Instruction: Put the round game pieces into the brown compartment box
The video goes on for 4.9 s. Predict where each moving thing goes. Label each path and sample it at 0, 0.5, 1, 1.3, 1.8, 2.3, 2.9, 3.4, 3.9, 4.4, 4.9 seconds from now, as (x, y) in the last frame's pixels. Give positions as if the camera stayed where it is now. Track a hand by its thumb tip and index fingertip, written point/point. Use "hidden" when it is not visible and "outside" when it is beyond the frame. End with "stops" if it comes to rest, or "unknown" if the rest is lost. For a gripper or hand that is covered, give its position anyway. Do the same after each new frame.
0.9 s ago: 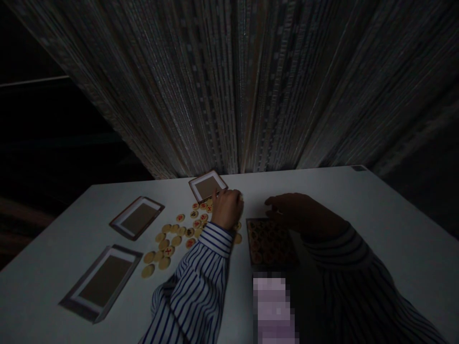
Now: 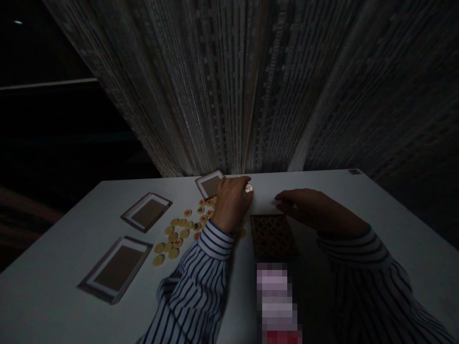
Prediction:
round wooden game piece: (249, 188) (261, 199) (268, 208) (268, 209) (270, 212) (271, 212) (273, 212) (273, 211) (272, 211) (272, 210) hidden
left hand: (250, 189)/(250, 180) (263, 202)/(264, 189) (267, 212)/(270, 196) (270, 217)/(273, 199) (270, 220)/(274, 200) (272, 220)/(277, 200) (268, 223)/(271, 203) (270, 220)/(272, 206) (268, 212)/(269, 206) stops
right hand: (279, 205)/(275, 201) (288, 206)/(287, 210) (283, 207)/(286, 211) (282, 209)/(285, 212) (277, 214)/(279, 216) (277, 215)/(278, 215) (280, 213)/(281, 213) (282, 215)/(281, 214) (281, 216)/(273, 207) (282, 218)/(273, 209) (280, 224)/(272, 214)

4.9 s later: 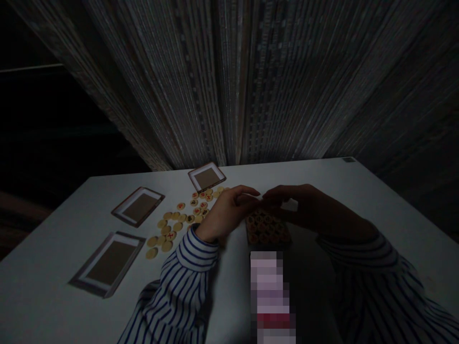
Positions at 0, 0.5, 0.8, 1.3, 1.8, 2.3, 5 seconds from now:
left hand: (260, 203)/(261, 197) (260, 208)/(262, 199) (260, 208)/(262, 200) (254, 210)/(257, 204) (251, 212)/(254, 208) (251, 216)/(252, 220) (256, 224)/(255, 226)
right hand: (270, 213)/(263, 204) (270, 215)/(263, 209) (269, 216)/(264, 211) (273, 218)/(267, 215) (276, 225)/(270, 223) (275, 226)/(269, 223) (273, 227)/(273, 228)

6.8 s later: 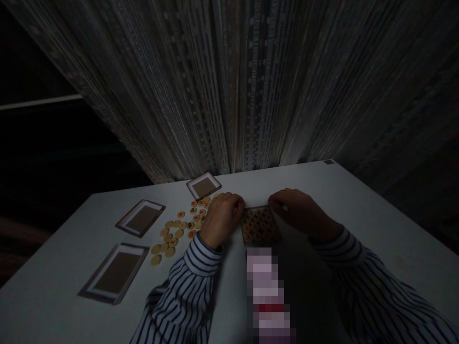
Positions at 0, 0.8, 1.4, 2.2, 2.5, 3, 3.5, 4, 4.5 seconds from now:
left hand: (242, 206)/(243, 208) (220, 245)/(221, 240) (209, 244)/(212, 242) (209, 243)/(211, 243) (207, 243)/(208, 242) (194, 241)/(192, 237) stops
right hand: (272, 204)/(271, 207) (277, 224)/(273, 224) (283, 221)/(281, 222) (290, 221)/(286, 217) (284, 225)/(281, 220) (278, 228)/(277, 223) (278, 229)/(276, 224) stops

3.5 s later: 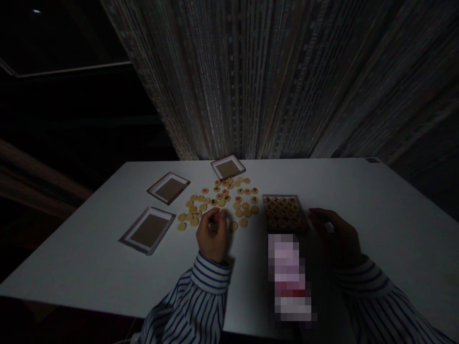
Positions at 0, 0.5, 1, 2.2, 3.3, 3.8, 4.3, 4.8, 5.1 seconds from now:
left hand: (223, 214)/(219, 210) (221, 215)/(219, 211) (221, 215)/(219, 212) (211, 214)/(213, 211) (184, 223)/(185, 221) (179, 222)/(180, 217) (187, 208)/(190, 201) (204, 201)/(208, 191) (212, 198)/(217, 192)
right hand: (312, 217)/(308, 212) (310, 218)/(306, 214) (310, 219)/(305, 214) (309, 217)/(305, 214) (295, 218)/(293, 215) (267, 209)/(266, 206) (247, 202)/(243, 197) (244, 195)/(242, 193) (241, 192)/(239, 192)

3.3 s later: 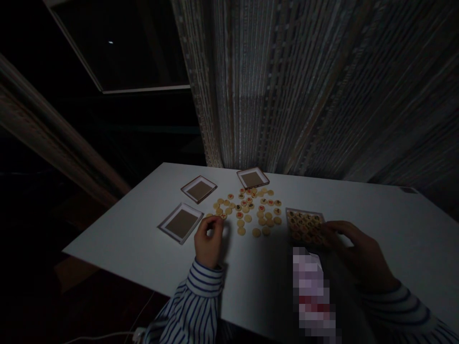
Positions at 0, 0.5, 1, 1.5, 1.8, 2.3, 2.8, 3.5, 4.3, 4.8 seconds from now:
round wooden game piece with red character: hidden hidden hidden hidden hidden hidden hidden (247, 196) (254, 193) (265, 198)
left hand: (220, 220)/(220, 219) (216, 218)/(215, 215) (222, 208)/(224, 202) (234, 204)/(237, 197) (240, 204)/(243, 198) (243, 203)/(245, 203) (244, 202)/(246, 201) (245, 199)/(244, 195) (255, 197)/(254, 190) (265, 202)/(264, 194)
right hand: (325, 232)/(322, 229) (299, 220)/(296, 217) (277, 210)/(271, 206) (272, 205)/(269, 202) (269, 202)/(266, 202) (265, 199)/(263, 201) (265, 199)/(264, 202) (267, 200)/(264, 201) (276, 203)/(271, 202) (284, 208)/(278, 204)

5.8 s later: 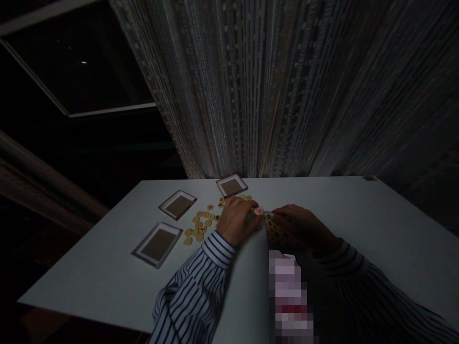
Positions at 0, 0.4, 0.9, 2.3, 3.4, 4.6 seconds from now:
round wooden game piece with red character: (259, 211) (269, 215) hidden hidden hidden hidden
left hand: (259, 215)/(257, 208) (268, 218)/(268, 211) (279, 222)/(278, 215) (290, 221)/(289, 216) (291, 212)/(294, 209) (292, 215)/(294, 215)
right hand: (276, 217)/(271, 217) (284, 217)/(281, 219) (292, 216)/(290, 220) (299, 218)/(299, 217) (301, 220)/(295, 212) (300, 222)/(293, 213)

